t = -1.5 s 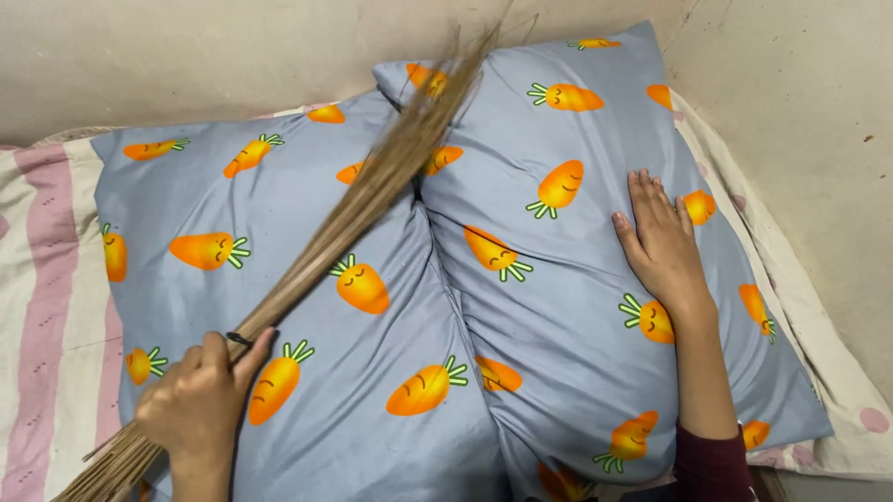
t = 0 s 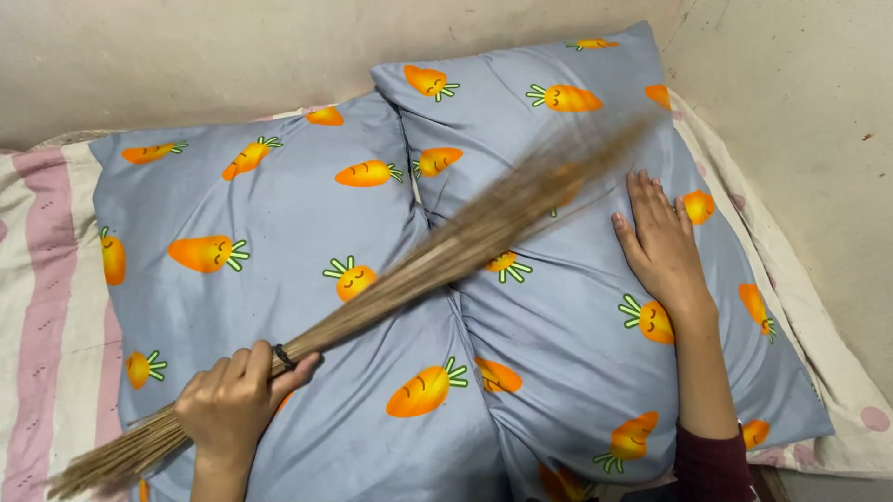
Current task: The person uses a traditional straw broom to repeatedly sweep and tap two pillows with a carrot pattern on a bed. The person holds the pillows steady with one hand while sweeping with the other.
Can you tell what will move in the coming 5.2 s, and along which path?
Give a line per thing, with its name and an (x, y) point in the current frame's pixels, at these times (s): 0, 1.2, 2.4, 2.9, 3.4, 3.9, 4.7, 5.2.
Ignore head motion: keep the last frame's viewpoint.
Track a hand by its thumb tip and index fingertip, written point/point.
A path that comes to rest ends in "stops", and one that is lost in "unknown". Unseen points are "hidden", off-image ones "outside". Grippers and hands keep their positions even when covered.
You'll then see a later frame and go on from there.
straw broom: (366, 310) (326, 290) (305, 272) (318, 286) (340, 302) (375, 320) (323, 300) (366, 315)
left hand: (317, 353)/(253, 380) (305, 339)/(243, 373) (283, 329)/(222, 370) (296, 335)/(233, 375) (314, 350)/(250, 387) (321, 357)/(255, 387) (300, 341)/(237, 383) (313, 357)/(251, 384)
right hand: (618, 217)/(626, 204) (618, 215)/(631, 174) (619, 216)/(631, 174) (619, 216)/(631, 175) (618, 219)/(630, 177) (617, 224)/(632, 213) (617, 219)/(630, 176) (620, 222)/(628, 177)

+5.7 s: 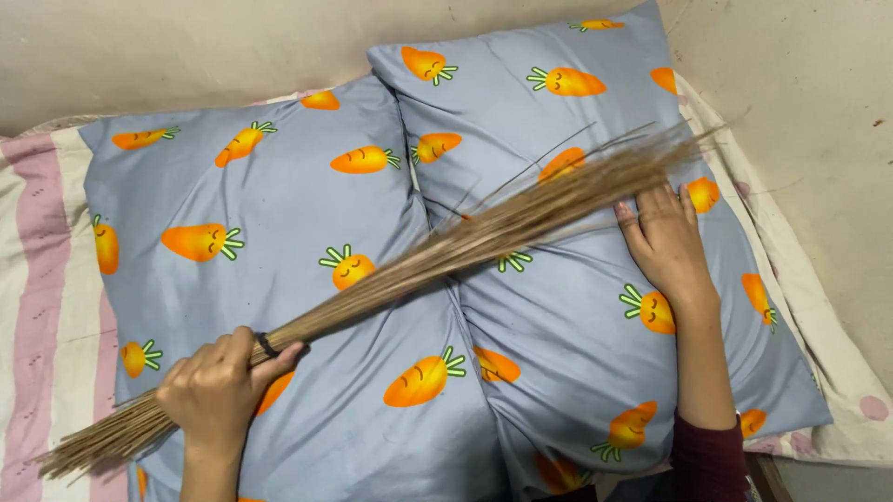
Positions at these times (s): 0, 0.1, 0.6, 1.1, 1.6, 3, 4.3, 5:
straw broom: (366, 296) (312, 274) (299, 264) (315, 279) (341, 285) (362, 304) (364, 311) (319, 288)
left hand: (303, 337)/(239, 366) (280, 323)/(223, 361) (283, 319)/(223, 359) (294, 325)/(233, 361) (271, 317)/(212, 358) (304, 343)/(236, 371) (303, 341)/(235, 370) (299, 330)/(235, 365)
right hand: (621, 205)/(633, 162) (621, 204)/(633, 161) (621, 204)/(633, 161) (618, 205)/(631, 162) (618, 201)/(631, 157) (617, 205)/(625, 176) (615, 206)/(625, 183) (618, 205)/(631, 161)

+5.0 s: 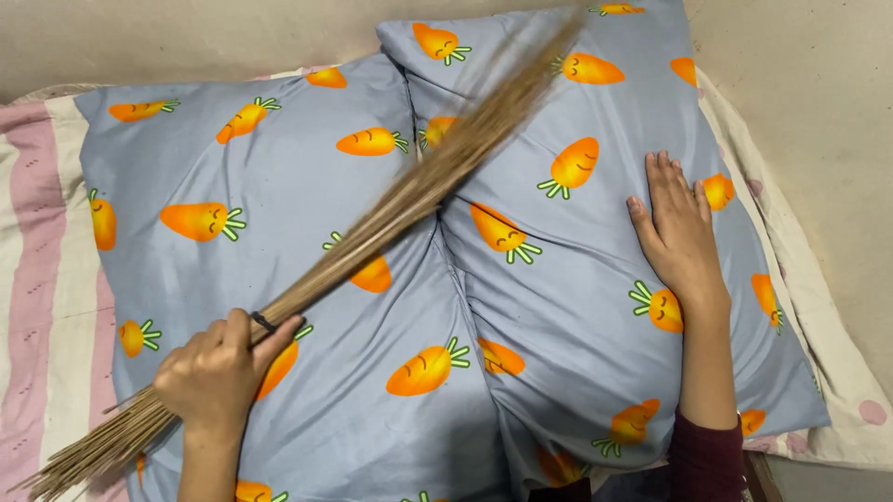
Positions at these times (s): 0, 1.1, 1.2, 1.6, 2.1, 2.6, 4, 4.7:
straw broom: (324, 275) (349, 267) (301, 250) (318, 255) (299, 250) (313, 268) (349, 282) (342, 265)
left hand: (303, 316)/(238, 350) (290, 313)/(230, 347) (278, 302)/(218, 344) (281, 306)/(218, 350) (282, 308)/(219, 348) (302, 316)/(234, 353) (312, 322)/(245, 347) (280, 313)/(221, 347)

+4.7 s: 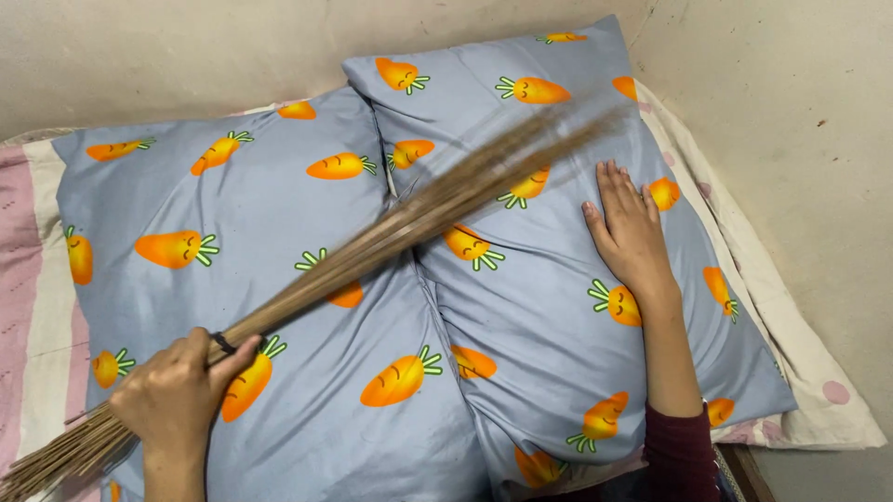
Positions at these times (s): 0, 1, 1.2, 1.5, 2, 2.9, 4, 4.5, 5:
straw broom: (318, 282) (329, 278) (291, 264) (322, 284) (307, 274) (341, 295) (315, 283) (310, 283) (295, 280)
left hand: (259, 331)/(200, 367) (266, 340)/(204, 379) (255, 328)/(198, 374) (259, 334)/(198, 377) (255, 331)/(196, 375) (289, 341)/(223, 373) (270, 332)/(206, 375) (268, 332)/(203, 374) (259, 331)/(195, 375)

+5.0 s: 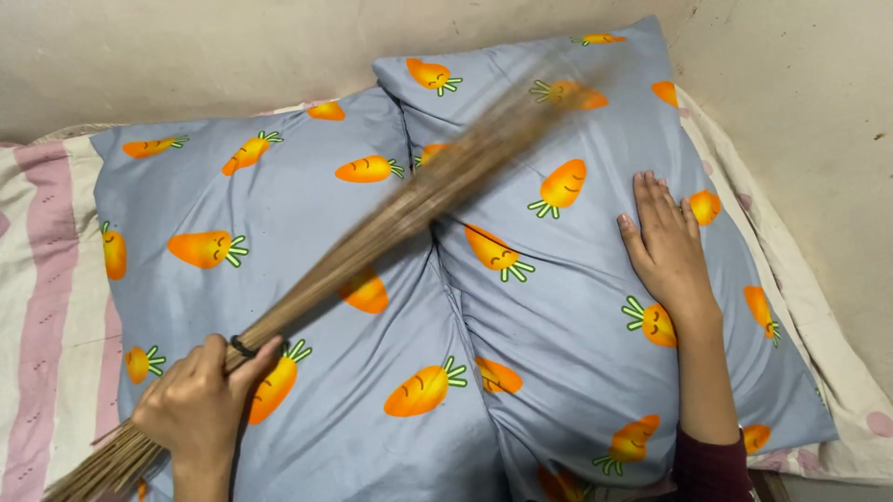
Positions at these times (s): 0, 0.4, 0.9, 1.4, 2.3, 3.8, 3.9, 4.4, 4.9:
straw broom: (321, 284) (364, 291) (331, 280) (323, 263) (367, 299) (314, 285) (336, 295) (319, 302) (316, 288)
left hand: (284, 335)/(222, 375) (303, 341)/(239, 377) (289, 331)/(226, 368) (292, 318)/(228, 355) (315, 353)/(254, 382) (299, 334)/(240, 376) (316, 342)/(255, 380) (300, 342)/(240, 386) (305, 332)/(241, 381)

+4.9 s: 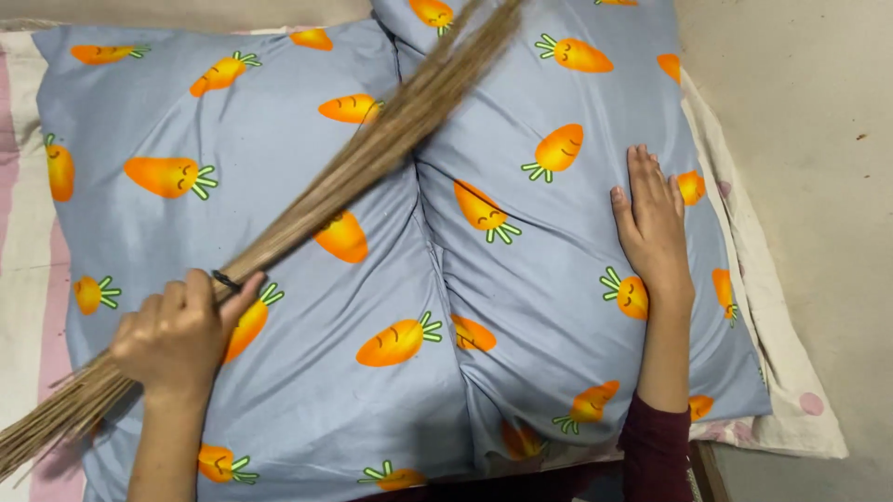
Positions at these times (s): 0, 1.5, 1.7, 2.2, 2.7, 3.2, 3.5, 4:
straw broom: (285, 231) (328, 260) (330, 248) (289, 226) (294, 242) (326, 255) (273, 224) (269, 231)
left hand: (270, 276)/(197, 320) (295, 303)/(226, 329) (270, 295)/(199, 324) (254, 283)/(191, 319) (269, 288)/(206, 325) (292, 297)/(224, 325) (257, 276)/(195, 316) (261, 279)/(194, 315)

